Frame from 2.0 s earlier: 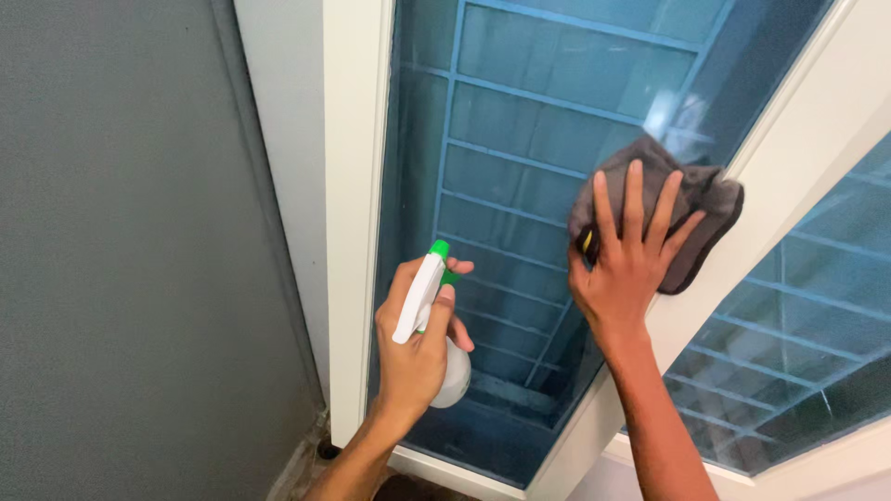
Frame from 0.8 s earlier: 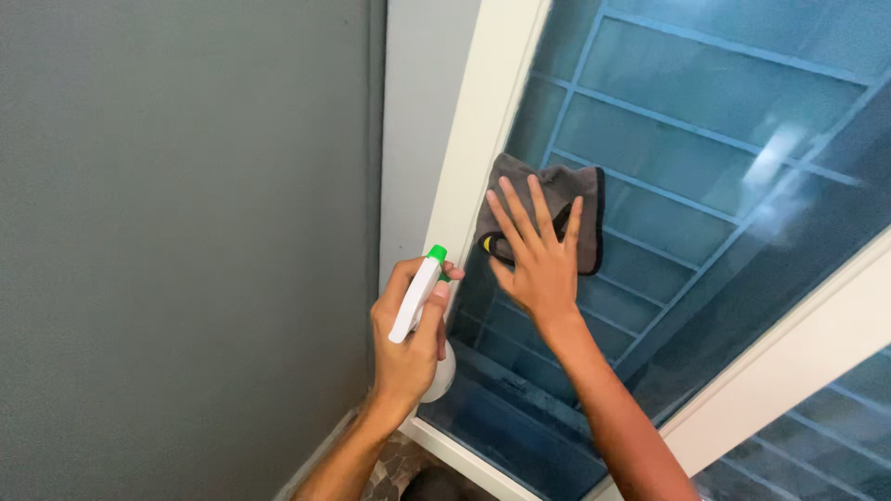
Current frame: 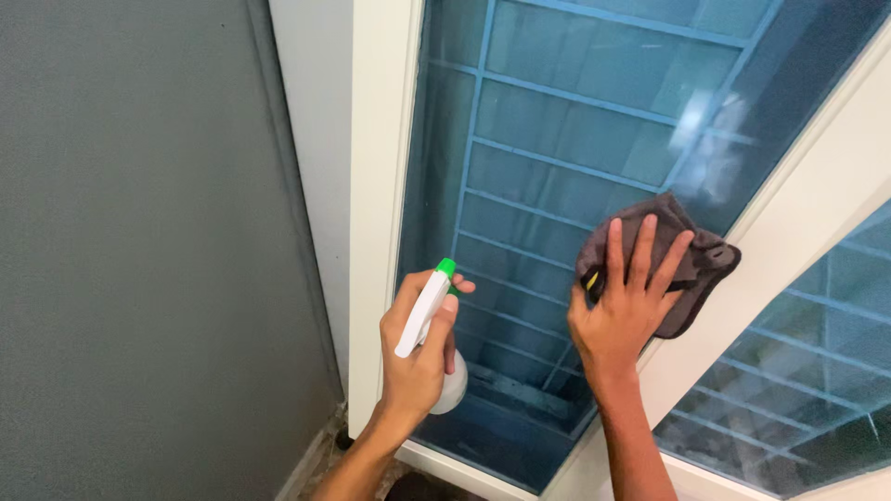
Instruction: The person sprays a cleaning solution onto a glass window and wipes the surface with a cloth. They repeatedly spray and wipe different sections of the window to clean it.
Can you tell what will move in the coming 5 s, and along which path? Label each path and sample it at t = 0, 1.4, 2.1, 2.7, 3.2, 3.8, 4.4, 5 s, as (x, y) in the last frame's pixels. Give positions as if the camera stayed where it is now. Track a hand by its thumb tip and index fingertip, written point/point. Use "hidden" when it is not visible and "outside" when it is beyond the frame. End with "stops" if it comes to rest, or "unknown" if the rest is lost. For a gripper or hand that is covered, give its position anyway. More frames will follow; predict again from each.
white spray bottle with green nozzle: (436, 340) (375, 307) (418, 309) (377, 298) (380, 300) (367, 300) (363, 293) (422, 301)
gray microfiber cloth: (656, 262) (628, 115) (668, 127) (722, 60) (694, 113) (493, 99) outside outside
left hand: (449, 295)/(456, 275) (388, 268)/(394, 248) (436, 266)/(441, 242) (386, 254)/(394, 231) (383, 255)/(392, 234) (372, 255)/(379, 235) (371, 250)/(380, 228) (431, 254)/(441, 235)
right hand: (582, 276)/(614, 219) (542, 144)/(552, 71) (569, 144)/(603, 67) (611, 97)/outside (588, 137)/(613, 53) (433, 160)/(415, 77) (455, 16)/outside outside

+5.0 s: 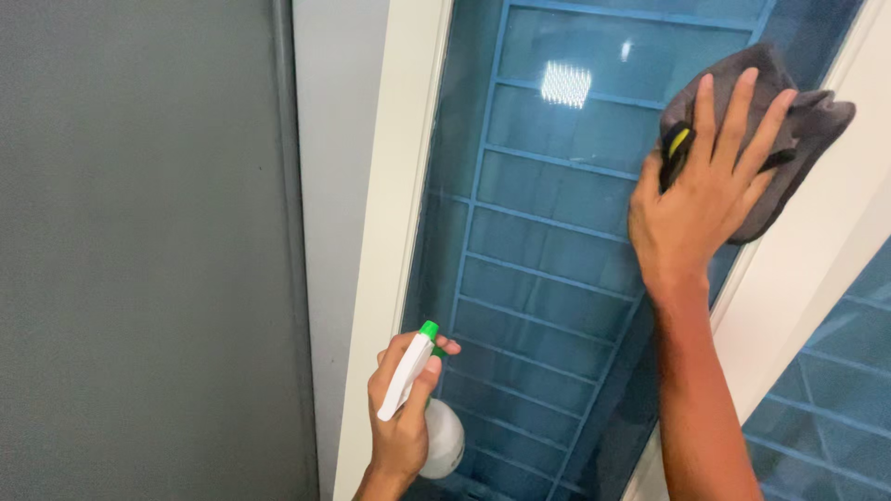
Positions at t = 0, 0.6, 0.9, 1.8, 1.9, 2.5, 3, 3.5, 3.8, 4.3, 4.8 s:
white spray bottle with green nozzle: (425, 402) (380, 425) (388, 432) (387, 450) (374, 450) (345, 452) (353, 457) (397, 453) (439, 456) (495, 446) (520, 439)
gray microfiber cloth: (749, 142) (470, 214) (494, 248) (586, 179) (538, 158) (473, 233) (459, 296) (584, 230) (654, 264) (645, 285) (717, 272)
left hand: (433, 355)/(441, 337) (387, 376)/(395, 358) (396, 387)/(403, 367) (394, 405)/(402, 384) (382, 403)/(390, 379) (352, 406)/(360, 386) (360, 413)/(368, 389) (409, 412)/(416, 391) (450, 415)/(458, 396) (504, 405)/(509, 387) (529, 398)/(531, 377)
right hand: (654, 152)/(705, 72) (411, 249)/(421, 185) (446, 291)/(434, 230) (507, 201)/(514, 139) (468, 186)/(462, 128) (424, 266)/(425, 211) (418, 335)/(408, 281) (521, 261)/(511, 209) (578, 285)/(589, 225) (575, 326)/(570, 266) (621, 299)/(656, 232)

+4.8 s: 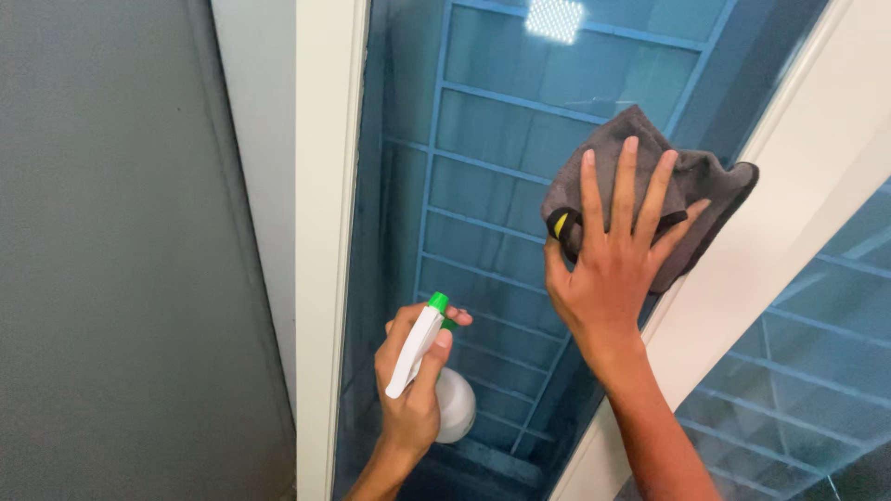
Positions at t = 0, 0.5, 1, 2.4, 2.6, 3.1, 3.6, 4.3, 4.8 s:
white spray bottle with green nozzle: (434, 372) (415, 371) (358, 368) (356, 393) (374, 396) (380, 397) (363, 400) (310, 404) (296, 401)
gray microfiber cloth: (645, 199) (653, 145) (615, 158) (634, 151) (631, 189) (637, 181) (610, 185) (464, 182) (392, 280)
left hand: (445, 332)/(452, 312) (424, 330)/(432, 306) (364, 328)/(379, 306) (370, 352)/(382, 330) (387, 355)/(402, 335) (395, 360)/(407, 338) (371, 369)/(384, 347) (317, 365)/(330, 345) (299, 364)/(312, 339)
right hand: (551, 232)/(584, 157) (559, 164)/(603, 86) (533, 173)/(547, 103) (559, 177)/(551, 109) (563, 218)/(577, 147) (566, 206)/(582, 137) (530, 197)/(548, 135) (409, 219)/(393, 157) (356, 324)/(338, 267)

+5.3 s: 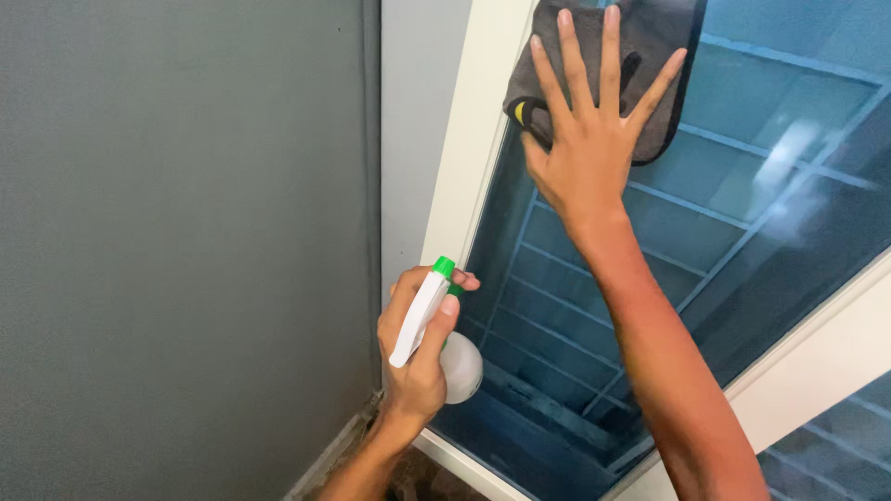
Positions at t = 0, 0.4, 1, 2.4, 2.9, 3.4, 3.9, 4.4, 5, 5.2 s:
white spray bottle with green nozzle: (440, 335) (439, 333) (458, 343) (438, 341) (492, 361) (441, 350) (436, 348) (477, 359) (461, 345) (440, 335)
gray microfiber cloth: (608, 74) (568, 134) (842, 103) (591, 121) outside (768, 51) (630, 82) outside (716, 54) (639, 71)
left hand: (451, 298)/(458, 277) (452, 294)/(459, 270) (472, 304)/(481, 278) (447, 300)/(456, 278) (506, 320)/(515, 294) (452, 302)/(460, 281) (443, 303)/(452, 285) (486, 317)/(494, 292) (470, 301)/(478, 278) (445, 293)/(452, 274)
right hand: (531, 124)/(534, 48) (502, 185)/(504, 112) (708, 136)/(749, 47) (528, 172)/(532, 122) (825, 151)/outside (663, 93)/(684, 7) (538, 143)/(537, 77) (790, 182)/(843, 103) (598, 94)/outside (540, 116)/(548, 34)

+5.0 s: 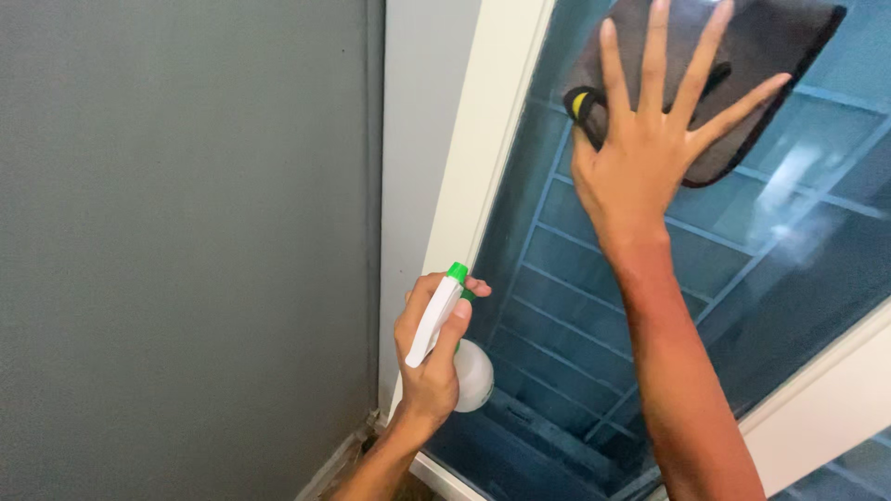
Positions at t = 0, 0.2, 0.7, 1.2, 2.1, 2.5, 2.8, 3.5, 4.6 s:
white spray bottle with green nozzle: (454, 342) (433, 332) (439, 328) (494, 350) (416, 335) (419, 336) (443, 350) (474, 358) (483, 358)
gray microfiber cloth: (696, 78) (626, 92) (603, 161) (857, 216) (561, 193) (534, 239) (638, 227) (750, 344) (730, 265)
left hand: (464, 300)/(472, 280) (440, 292)/(448, 275) (446, 291)/(452, 272) (503, 314)/(510, 295) (422, 297)/(428, 279) (428, 298)/(434, 280) (456, 311)/(464, 291) (491, 321)/(495, 302) (495, 318)/(498, 297)
right hand: (589, 112)/(600, 25) (535, 131)/(543, 56) (540, 205)/(533, 147) (749, 242)/(803, 166) (492, 223)/(509, 158) (487, 273)/(491, 216) (567, 246)/(583, 190) (662, 338)/(728, 294) (643, 283)/(663, 225)

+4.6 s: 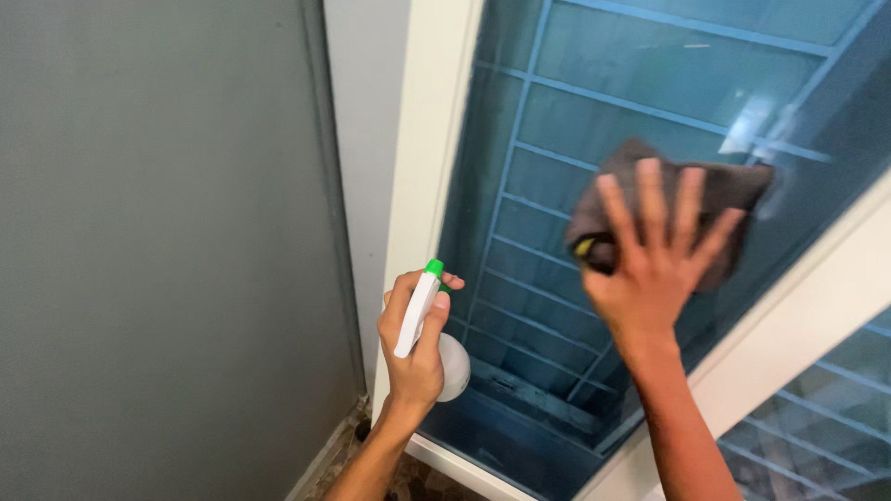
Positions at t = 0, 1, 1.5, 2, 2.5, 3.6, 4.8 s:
white spray bottle with green nozzle: (436, 335) (528, 425) (508, 396) (550, 400) (683, 372) (826, 353) (821, 352)
gray microfiber cloth: (668, 216) (593, 395) (537, 347) (560, 356) (437, 261) (610, 185) (706, 116)
left hand: (442, 294)/(446, 273) (557, 396)/(571, 393) (525, 361)/(520, 338) (587, 409)/(554, 339) (489, 297)/(429, 237) (666, 218)/(662, 120) (775, 152)/(826, 32)
right hand: (591, 243)/(602, 182) (619, 373)/(593, 358) (515, 428)/(546, 354) (524, 407)/(560, 356) (650, 345)/(677, 299) (787, 324)/(851, 245) (811, 321)/(799, 263)

